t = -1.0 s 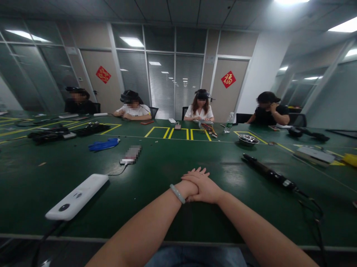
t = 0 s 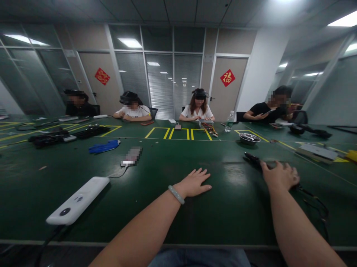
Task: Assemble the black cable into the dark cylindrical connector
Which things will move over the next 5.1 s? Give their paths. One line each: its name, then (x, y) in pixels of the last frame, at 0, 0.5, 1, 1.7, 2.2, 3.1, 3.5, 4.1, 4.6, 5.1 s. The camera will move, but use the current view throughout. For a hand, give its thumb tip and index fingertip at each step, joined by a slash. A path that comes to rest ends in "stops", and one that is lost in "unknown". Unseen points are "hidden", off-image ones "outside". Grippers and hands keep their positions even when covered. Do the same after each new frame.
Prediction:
dark cylindrical electric screwdriver: (263, 167) (267, 169) (232, 163) (193, 176) (186, 174) (187, 170) (187, 170) (184, 170) (183, 171) (181, 171)
black cable: (319, 208) (319, 208) (298, 202) (250, 193) (242, 219) (231, 207) (236, 209) (236, 212) (236, 213) (232, 210)
right hand: (262, 161)/(275, 162) (270, 170)/(277, 170) (236, 166)/(237, 160) (212, 180)/(212, 160) (223, 197)/(224, 189) (213, 179)/(212, 179) (213, 174)/(213, 176) (212, 175)/(212, 176) (213, 175)/(212, 176) (212, 173)/(209, 173)

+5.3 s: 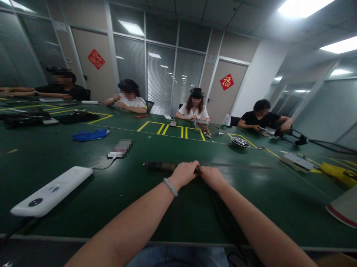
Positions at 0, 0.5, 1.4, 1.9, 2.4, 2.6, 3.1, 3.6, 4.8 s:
dark cylindrical electric screwdriver: (172, 168) (206, 166) (260, 174) (260, 174) (260, 174) (260, 174) (255, 173) (203, 167) (171, 169)
black cable: (218, 208) (237, 206) (298, 212) (298, 212) (298, 212) (298, 212) (298, 212) (256, 202) (219, 206)
left hand: (198, 175)/(198, 167) (192, 167)/(194, 156) (194, 175)/(193, 166) (189, 180)/(194, 169) (193, 175)/(193, 166) (194, 176)/(194, 166) (194, 176)/(194, 166) (200, 168)/(202, 154) (195, 178)/(196, 173)
right hand: (201, 173)/(200, 173) (232, 173)/(232, 174) (207, 170)/(210, 156) (182, 181)/(180, 166) (196, 173)/(195, 160) (241, 161)/(254, 158) (258, 178)/(269, 179) (207, 172)/(210, 165) (204, 193)/(207, 198)

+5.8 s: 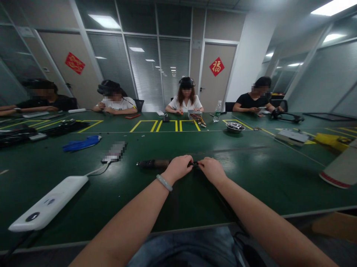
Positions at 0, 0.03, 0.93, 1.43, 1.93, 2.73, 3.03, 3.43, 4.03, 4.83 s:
dark cylindrical electric screwdriver: (166, 164) (165, 164) (163, 163) (162, 164) (160, 164) (220, 152) (234, 152) (261, 152) stops
black cable: (217, 195) (217, 195) (214, 197) (214, 199) (215, 196) (248, 192) (264, 189) (291, 185) stops
left hand: (192, 166)/(192, 164) (192, 166)/(192, 164) (192, 166)/(192, 165) (192, 166)/(192, 165) (191, 166)/(192, 164) (192, 166)/(195, 155) (193, 167)/(191, 156) (192, 166)/(189, 157) (193, 177)/(200, 165) (196, 172)/(200, 163)
right hand: (200, 165)/(198, 165) (200, 165)/(198, 165) (197, 165)/(195, 166) (197, 165)/(196, 166) (197, 164)/(195, 164) (251, 162)/(251, 164) unknown

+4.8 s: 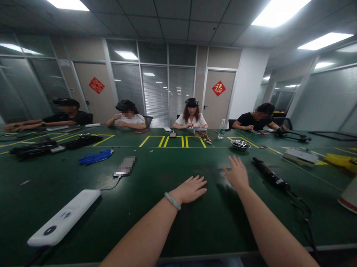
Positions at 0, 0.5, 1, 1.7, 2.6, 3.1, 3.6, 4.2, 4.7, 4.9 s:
dark cylindrical electric screwdriver: (271, 174) (269, 173) (265, 173) (187, 181) (187, 185) (177, 183) (175, 181) (179, 182) (182, 183) (183, 182)
black cable: (303, 209) (303, 209) (303, 209) (303, 209) (234, 196) (213, 197) (214, 203) (221, 208) (223, 212) (224, 213)
right hand: (224, 166)/(230, 157) (269, 176)/(280, 178) (267, 176)/(275, 177) (210, 185)/(203, 177) (237, 204)/(242, 192) (211, 201)/(214, 185) (206, 196)/(209, 198) (208, 183)/(207, 185) (208, 184)/(210, 186) (212, 185)/(214, 187)

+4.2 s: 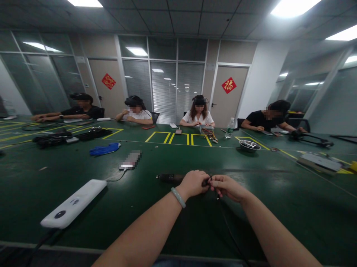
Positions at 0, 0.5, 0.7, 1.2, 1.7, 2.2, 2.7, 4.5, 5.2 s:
dark cylindrical electric screwdriver: (182, 179) (184, 181) (185, 180) (185, 180) (185, 180) (185, 180) (185, 181) (271, 183) (271, 183)
black cable: (224, 212) (226, 216) (227, 216) (227, 217) (231, 224) (231, 223) (231, 220) (321, 225) (321, 225)
left hand: (210, 188)/(209, 182) (212, 188)/(210, 183) (212, 188)/(211, 183) (214, 187)/(212, 185) (214, 188)/(213, 184) (214, 187)/(212, 184) (213, 188)/(211, 185) (209, 191)/(209, 179) (201, 198)/(210, 182)
right hand: (211, 183)/(210, 186) (212, 185)/(214, 187) (216, 186)/(218, 188) (219, 189)/(220, 191) (220, 190)/(220, 191) (220, 190)/(219, 190) (219, 185)/(217, 188) (233, 181)/(235, 170) (187, 197)/(182, 182)

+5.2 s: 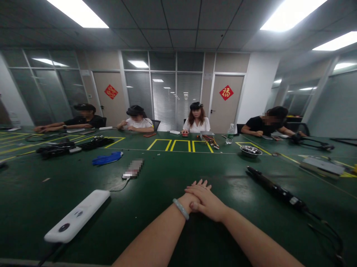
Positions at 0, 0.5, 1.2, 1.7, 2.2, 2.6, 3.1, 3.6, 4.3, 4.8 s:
dark cylindrical electric screwdriver: (276, 188) (276, 188) (269, 184) (271, 186) (271, 186) (246, 185) (202, 184) (198, 188) (190, 186) (188, 185)
black cable: (329, 232) (329, 232) (329, 232) (329, 232) (329, 232) (297, 224) (262, 215) (262, 215) (241, 220) (246, 227)
left hand: (205, 207)/(214, 190) (208, 206)/(212, 189) (214, 200)/(213, 186) unknown
right hand: (192, 206)/(186, 191) (194, 203)/(188, 189) (265, 182)/(275, 182) (273, 186)/(285, 189) (272, 186)/(283, 189) unknown

